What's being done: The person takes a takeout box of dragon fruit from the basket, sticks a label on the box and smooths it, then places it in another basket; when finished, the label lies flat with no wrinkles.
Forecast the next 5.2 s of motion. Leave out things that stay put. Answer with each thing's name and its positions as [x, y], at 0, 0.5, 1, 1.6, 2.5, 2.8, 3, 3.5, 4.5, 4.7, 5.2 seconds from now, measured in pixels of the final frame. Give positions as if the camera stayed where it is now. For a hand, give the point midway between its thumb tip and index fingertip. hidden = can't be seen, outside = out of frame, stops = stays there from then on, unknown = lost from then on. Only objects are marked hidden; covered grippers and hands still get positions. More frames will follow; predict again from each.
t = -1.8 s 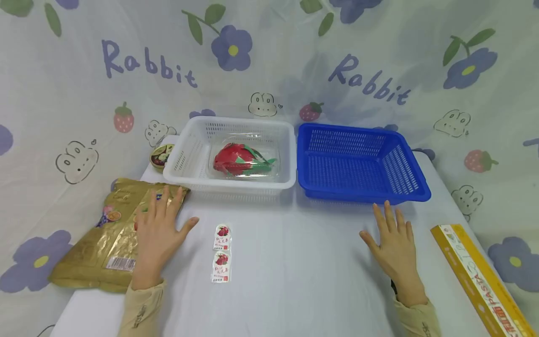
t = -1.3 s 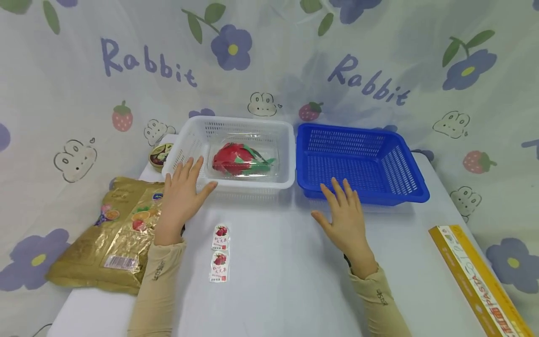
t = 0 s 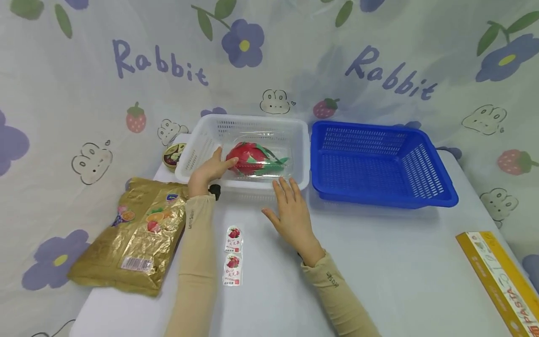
clear takeout box with dragon fruit: [256, 157] [256, 158] [259, 157] [261, 156] [246, 138] [248, 138] [252, 150] [280, 166] [305, 208] [308, 217] [306, 236]
left hand: [221, 154] [218, 153] [224, 150] [228, 148] [216, 135] [207, 139] [208, 152] [228, 169] [258, 200] [260, 209] [263, 229]
right hand: [264, 197] [265, 195] [266, 195] [266, 195] [267, 193] [293, 176] [320, 167] [334, 166] [359, 215] [359, 226] [353, 241]

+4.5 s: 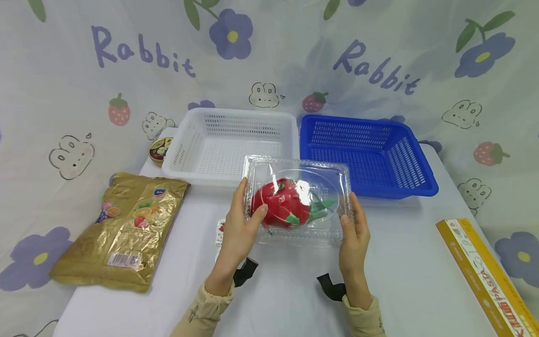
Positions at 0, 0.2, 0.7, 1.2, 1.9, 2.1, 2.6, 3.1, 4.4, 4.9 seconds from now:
clear takeout box with dragon fruit: [296, 200] [298, 209] [296, 227] [296, 233] stops
dragon fruit label sticker: [221, 230] [221, 230] [221, 230] [221, 230] [221, 230] [221, 230] [221, 230] [226, 232] [257, 222] [289, 233]
label backing strip with spare sticker: [220, 243] [220, 243] [220, 243] [220, 243] [220, 243] [220, 243] [220, 243] [224, 243] [248, 241] [279, 253]
left hand: [250, 193] [251, 202] [255, 222] [256, 228] [243, 225] [231, 225] [215, 240] [218, 250] [239, 238] [269, 247]
right hand: [347, 206] [348, 217] [341, 232] [336, 237] [335, 237] [335, 237] [335, 238] [335, 238] [327, 229] [305, 237]

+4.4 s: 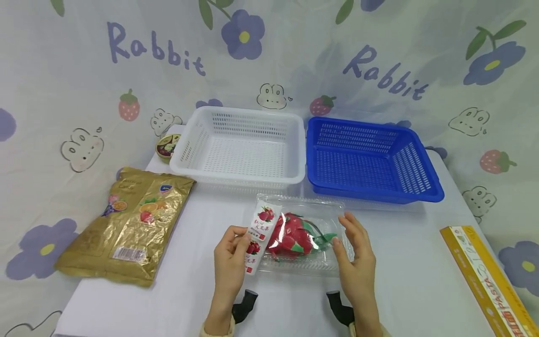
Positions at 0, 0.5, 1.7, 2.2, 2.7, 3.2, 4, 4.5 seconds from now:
dragon fruit label sticker: [264, 221] [297, 233] [315, 244] [318, 246] [321, 245] [300, 245] [321, 242] [313, 228]
label backing strip with spare sticker: [257, 239] [288, 251] [307, 263] [308, 267] [311, 257] [293, 254] [253, 237] [229, 235]
left hand: [245, 237] [275, 246] [291, 257] [289, 261] [288, 254] [283, 250] [218, 219] [200, 211]
right hand: [333, 230] [311, 238] [324, 239] [329, 243] [326, 244] [302, 249] [324, 239] [315, 230]

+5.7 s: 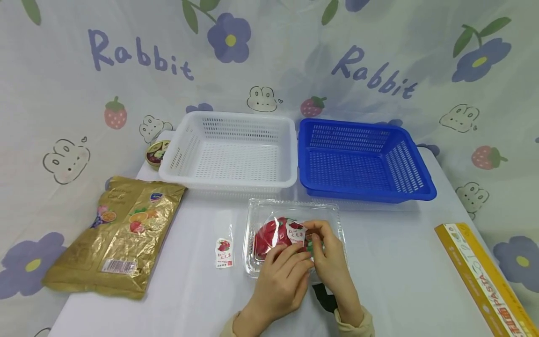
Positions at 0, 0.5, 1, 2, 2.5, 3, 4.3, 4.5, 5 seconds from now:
left hand: [306, 269] [301, 263] [285, 252] [284, 246] [284, 243] [286, 230] [280, 230] [277, 231] [265, 230]
right hand: [305, 232] [303, 235] [299, 236] [302, 233] [294, 235] [292, 231] [297, 230] [302, 230] [320, 233]

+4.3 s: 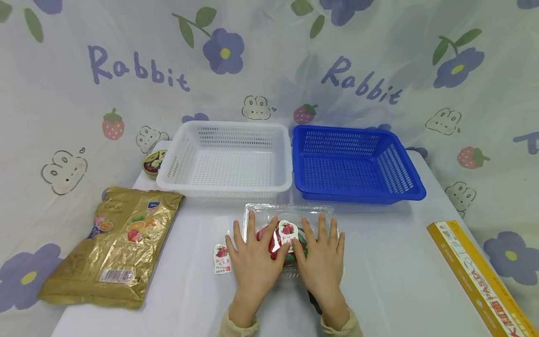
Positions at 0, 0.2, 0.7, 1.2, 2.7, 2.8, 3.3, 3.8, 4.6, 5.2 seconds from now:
clear takeout box with dragon fruit: [290, 241] [290, 241] [290, 241] [290, 241] [292, 240] [292, 238] [294, 228] [305, 206] [338, 175] [370, 159]
dragon fruit label sticker: [288, 235] [288, 235] [288, 235] [289, 235] [288, 234] [288, 233] [288, 221] [296, 197] [334, 163] [373, 145]
left hand: [277, 232] [275, 233] [262, 232] [256, 237] [246, 239] [245, 238] [244, 224] [250, 196] [284, 175] [318, 186]
right hand: [294, 232] [299, 231] [317, 233] [321, 237] [320, 241] [320, 241] [323, 243] [330, 240] [371, 199] [396, 186]

